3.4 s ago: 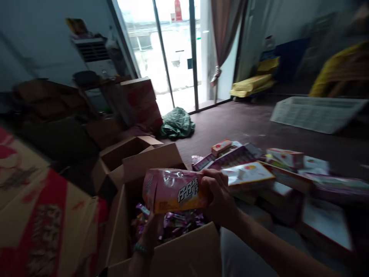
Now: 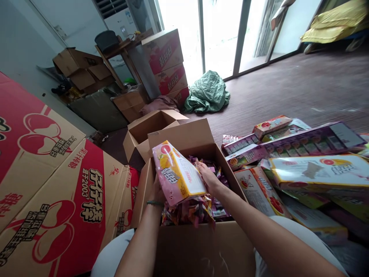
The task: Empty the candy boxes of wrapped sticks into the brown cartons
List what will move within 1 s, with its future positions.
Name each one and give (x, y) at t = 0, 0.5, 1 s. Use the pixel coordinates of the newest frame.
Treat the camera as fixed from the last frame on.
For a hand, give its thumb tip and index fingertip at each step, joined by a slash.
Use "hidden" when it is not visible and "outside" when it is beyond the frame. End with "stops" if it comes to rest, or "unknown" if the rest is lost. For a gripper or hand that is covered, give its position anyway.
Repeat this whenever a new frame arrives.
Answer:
pink and yellow candy box: (178, 172) (177, 161) (181, 166)
left hand: (163, 169)/(169, 167) (145, 174)/(158, 168) (148, 170)/(158, 166)
right hand: (195, 161)/(193, 165) (190, 177)/(202, 151) (198, 171)/(206, 147)

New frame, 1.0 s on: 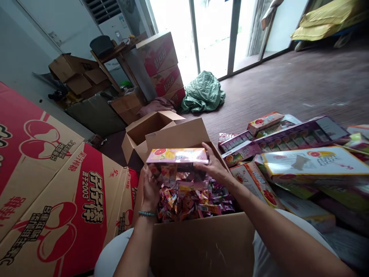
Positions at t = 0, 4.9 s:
left hand: (146, 170)/(156, 166) (180, 189)/(166, 179)

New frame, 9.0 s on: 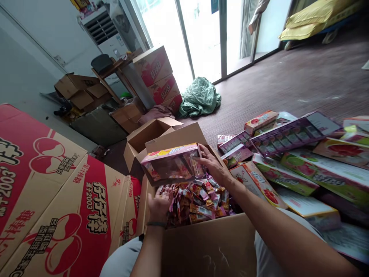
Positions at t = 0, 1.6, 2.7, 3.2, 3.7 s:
pink and yellow candy box: (173, 165) (199, 149) (331, 148) hidden hidden
right hand: (193, 161)/(192, 146) (226, 141)/(228, 141) (321, 160)/outside unknown

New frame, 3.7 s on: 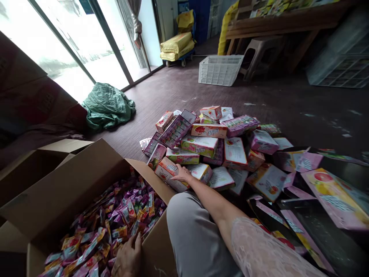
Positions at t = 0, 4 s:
orange and white candy box: (172, 175) (31, 235)
left hand: (137, 235)/(138, 236) outside
right hand: (170, 180)/(176, 167) (57, 242)/(71, 203)

